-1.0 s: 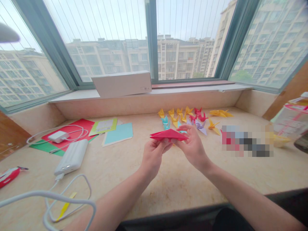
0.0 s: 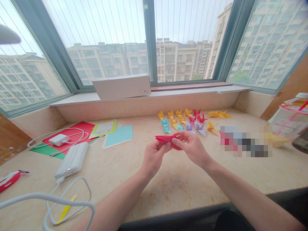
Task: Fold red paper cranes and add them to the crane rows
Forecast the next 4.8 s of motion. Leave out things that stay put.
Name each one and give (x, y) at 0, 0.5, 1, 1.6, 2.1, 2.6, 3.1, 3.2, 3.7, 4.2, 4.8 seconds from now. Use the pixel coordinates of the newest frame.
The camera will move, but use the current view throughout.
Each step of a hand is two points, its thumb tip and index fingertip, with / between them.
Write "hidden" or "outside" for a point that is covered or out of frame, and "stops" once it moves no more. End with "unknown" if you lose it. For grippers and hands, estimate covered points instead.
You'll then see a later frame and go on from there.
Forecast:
partly folded red paper crane: (168, 141) (170, 141) (168, 142) (167, 142) (166, 142) (163, 139) (162, 139) (162, 139) (163, 141) (163, 141) (168, 147)
left hand: (172, 143)/(173, 140) (172, 143)/(173, 141) (174, 145)/(175, 143) (173, 144)/(175, 142) (171, 143)/(173, 144) (169, 141)/(170, 143) (168, 140)/(171, 142) (169, 140)/(171, 141) (169, 141)/(171, 145) (166, 138)/(168, 143) (171, 142)/(171, 149)
right hand: (173, 139)/(173, 136) (176, 138)/(174, 138) (176, 141)/(174, 142) (176, 140)/(175, 140) (175, 145)/(170, 144) (175, 146)/(169, 144) (175, 143)/(168, 139) (175, 143)/(168, 139) (174, 146)/(167, 141) (173, 147)/(165, 141) (171, 144)/(168, 148)

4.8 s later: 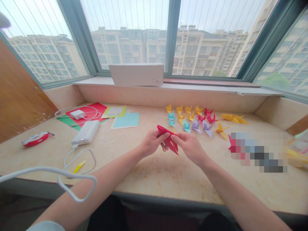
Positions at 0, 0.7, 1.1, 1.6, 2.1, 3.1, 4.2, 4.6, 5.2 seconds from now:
partly folded red paper crane: (168, 139) (173, 132) (171, 135) (173, 129) (166, 129) (170, 128) (171, 133) (171, 135) (170, 138)
left hand: (172, 134)/(171, 140) (173, 135)/(174, 137) (173, 136)/(171, 140) (173, 136)/(168, 138) (168, 130)/(175, 130) (164, 128)/(168, 126) (171, 134)/(174, 131) (172, 134)/(174, 131) (174, 136)/(176, 141)
right hand: (172, 136)/(168, 140) (175, 131)/(173, 132) (172, 135)/(170, 136) (175, 134)/(173, 132) (174, 138)/(169, 133) (178, 134)/(174, 133) (175, 134)/(172, 132) (175, 133)/(174, 131) (176, 131)/(175, 128)

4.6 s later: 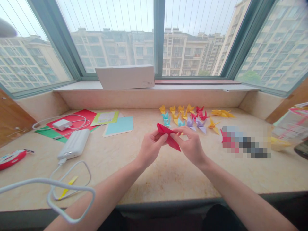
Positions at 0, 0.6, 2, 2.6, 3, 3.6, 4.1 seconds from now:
partly folded red paper crane: (169, 136) (169, 140) (170, 143) (169, 144) (170, 144) (170, 143) (170, 141)
left hand: (170, 135)/(171, 132) (172, 137)/(174, 141) (174, 138)/(176, 144) (173, 137)/(174, 143) (173, 139)/(175, 146) (172, 138)/(176, 141) (171, 138)/(174, 140)

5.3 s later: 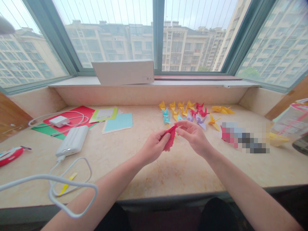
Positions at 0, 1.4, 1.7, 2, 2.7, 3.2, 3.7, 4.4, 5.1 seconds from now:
partly folded red paper crane: (170, 137) (172, 132) (171, 130) (172, 129) (171, 128) (170, 133) (173, 131) (179, 142) (160, 119)
left hand: (172, 134)/(173, 143) (171, 130)/(177, 134) (169, 129)/(172, 129) (171, 132)/(173, 133) (171, 132)/(169, 142) (168, 128)/(178, 144) (172, 131)/(174, 139) (178, 141)/(176, 126) (167, 122)/(165, 121)
right hand: (176, 130)/(174, 125) (177, 126)/(178, 120) (174, 131)/(172, 123) (174, 130)/(174, 121) (172, 133)/(176, 117) (172, 132)/(171, 130) (173, 130)/(171, 129) (188, 141)/(175, 124) (163, 120)/(161, 121)

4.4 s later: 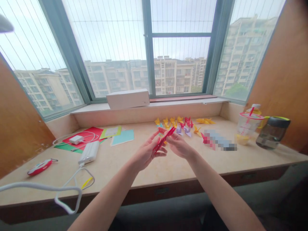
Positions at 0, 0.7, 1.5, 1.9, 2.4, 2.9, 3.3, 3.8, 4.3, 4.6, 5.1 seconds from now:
partly folded red paper crane: (164, 139) (155, 130) (159, 137) (155, 137) (155, 137) (156, 137) (159, 139) (162, 143) (161, 142) stops
left hand: (161, 137)/(163, 131) (159, 131)/(158, 131) (160, 135)/(163, 136) (157, 134)/(161, 137) (156, 133)/(160, 137) (156, 133)/(160, 137) (160, 135)/(163, 139) (164, 137)/(166, 144) (163, 137)/(165, 141) stops
right hand: (167, 137)/(161, 129) (157, 130)/(156, 131) (161, 135)/(160, 136) (161, 140)/(155, 135) (159, 140)/(153, 136) (159, 135)/(159, 135) (160, 133)/(157, 136) (160, 133)/(159, 134) (162, 131)/(161, 133) (161, 133)/(158, 133) (160, 134)/(159, 134)

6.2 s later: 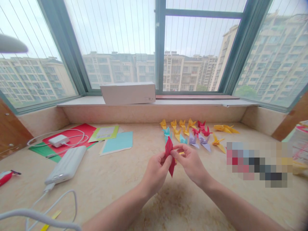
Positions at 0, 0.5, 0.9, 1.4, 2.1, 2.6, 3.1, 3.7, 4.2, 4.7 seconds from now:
partly folded red paper crane: (170, 155) (173, 153) (170, 151) (174, 151) (172, 150) (168, 147) (170, 148) (169, 151) (173, 158) (176, 161)
left hand: (175, 155)/(178, 154) (173, 154)/(180, 154) (170, 153)/(177, 150) (173, 154)/(181, 150) (171, 153)/(175, 150) (170, 151)/(168, 152) (169, 150)/(169, 150) (171, 153)/(171, 154) (175, 157)/(175, 158) (179, 164)/(178, 163)
right hand: (171, 151)/(171, 150) (174, 149)/(175, 149) (174, 154)/(171, 148) (172, 155)/(174, 151) (171, 154)/(174, 152) (169, 158)/(167, 151) (174, 152)/(172, 149) (172, 152)/(169, 149) (174, 149)/(172, 150) (175, 147)/(175, 149)

